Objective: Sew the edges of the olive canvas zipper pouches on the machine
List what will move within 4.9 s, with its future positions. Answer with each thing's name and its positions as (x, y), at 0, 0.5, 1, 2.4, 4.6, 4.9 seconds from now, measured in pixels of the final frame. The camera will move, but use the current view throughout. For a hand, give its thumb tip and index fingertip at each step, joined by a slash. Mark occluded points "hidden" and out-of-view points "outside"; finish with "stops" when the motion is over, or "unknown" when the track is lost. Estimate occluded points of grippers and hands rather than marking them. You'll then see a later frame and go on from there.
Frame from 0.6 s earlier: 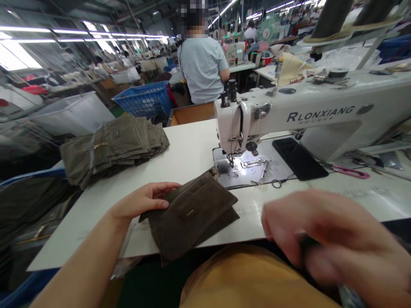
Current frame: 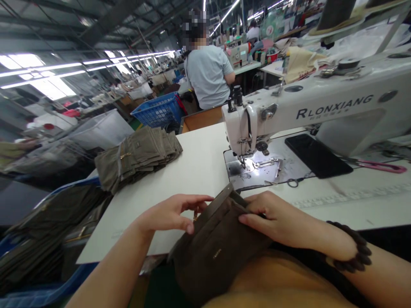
olive canvas zipper pouch: (215, 248) (218, 234) (221, 233) (219, 220) (230, 185) (230, 182)
left hand: (199, 230)/(217, 200) (224, 201)/(227, 193) (223, 193)/(223, 200) (226, 183)/(224, 189) (237, 160)/(241, 156) unknown
right hand: (239, 220)/(259, 232) (245, 219)/(263, 235) (247, 221)/(271, 232) (253, 207)/(238, 200) (255, 180)/(249, 182) (254, 179)/(247, 181)

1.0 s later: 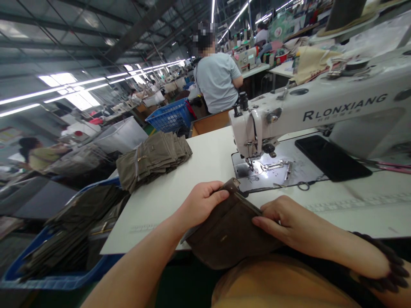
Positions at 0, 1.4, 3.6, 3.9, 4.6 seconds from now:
olive canvas zipper pouch: (228, 231) (226, 220) (238, 187) stops
left hand: (230, 193)/(230, 200) (233, 184)/(231, 190) (245, 162)/(249, 159) unknown
right hand: (253, 220)/(278, 233) (260, 208)/(245, 201) (263, 182)/(257, 184) (262, 181)/(255, 183) (260, 181)/(253, 183)

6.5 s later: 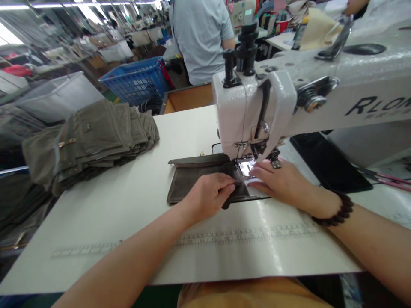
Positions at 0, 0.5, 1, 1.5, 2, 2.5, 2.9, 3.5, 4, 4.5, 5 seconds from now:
olive canvas zipper pouch: (204, 174) (205, 179) (205, 179) (206, 179) (205, 179) (203, 163) (201, 154) (199, 152) (213, 225) (224, 221) (224, 214)
left hand: (234, 186)/(239, 185) (240, 195)/(246, 191) (244, 198)/(249, 194) (244, 203)/(247, 196) (239, 204)/(245, 198) (236, 186)/(239, 181) (233, 174)/(235, 172) (230, 168)/(232, 168) (231, 191)/(235, 178) (239, 233)/(236, 195) (244, 266)/(252, 250)
right hand: (249, 180)/(252, 176) (249, 202)/(254, 206) (253, 205)/(257, 207) (255, 207)/(265, 208) (254, 205)/(255, 204) (248, 189)/(244, 182) (247, 188)/(243, 181) (246, 187)/(244, 182) (247, 188)/(243, 181) (258, 206)/(255, 199) (273, 281)/(263, 272)

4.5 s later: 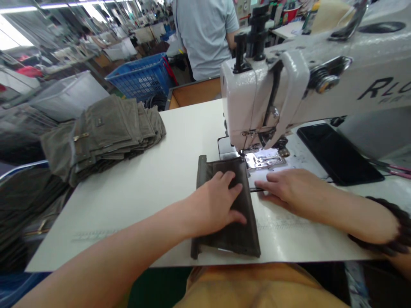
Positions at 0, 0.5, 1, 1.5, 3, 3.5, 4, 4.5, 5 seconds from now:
olive canvas zipper pouch: (230, 210) (230, 203) (232, 207) (232, 208) (223, 164) (220, 150) (215, 141) (214, 140) (217, 189)
left hand: (245, 220)/(242, 186) (250, 249)/(258, 235) (263, 267)/(261, 247) (260, 268)/(261, 244) (239, 200)/(247, 191) (234, 180)/(240, 172) (233, 163)/(238, 158) (233, 161)/(237, 158) (245, 188)/(245, 176)
right hand: (263, 197)/(261, 190) (278, 265)/(269, 256) (286, 280)/(276, 272) (286, 267)/(281, 264) (263, 205)/(254, 200) (251, 185)/(246, 174) (249, 181)/(248, 177) (249, 180)/(247, 175) (258, 185)/(253, 183)

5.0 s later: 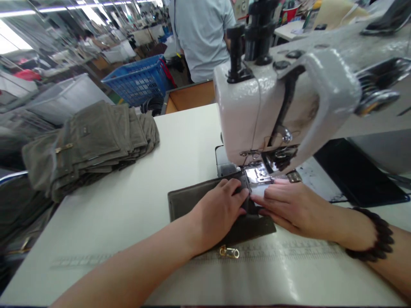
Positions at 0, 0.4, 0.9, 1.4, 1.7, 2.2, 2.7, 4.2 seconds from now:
olive canvas zipper pouch: (215, 210) (216, 213) (212, 206) (209, 199) (208, 188) (206, 176) (206, 174) (205, 169)
left hand: (247, 208)/(246, 194) (253, 209)/(251, 194) (251, 232)/(251, 207) (251, 227)/(251, 206) (248, 208)/(248, 191) (240, 188)/(241, 187) (239, 194)/(242, 191) (239, 185)/(242, 181)
right hand: (262, 210)/(255, 203) (268, 209)/(260, 208) (265, 210)/(255, 204) (264, 212)/(256, 211) (268, 195)/(252, 190) (262, 182)/(255, 173) (268, 192)/(270, 188) (260, 179)/(248, 179)

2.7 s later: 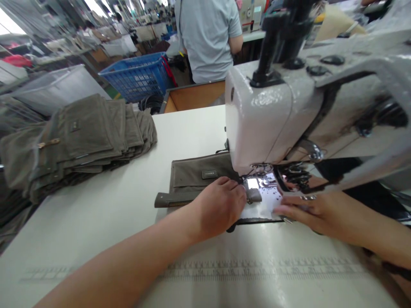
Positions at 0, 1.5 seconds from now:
left hand: (240, 204)/(243, 200) (240, 194)/(243, 188)
right hand: (274, 205)/(274, 199) (264, 189)/(250, 188)

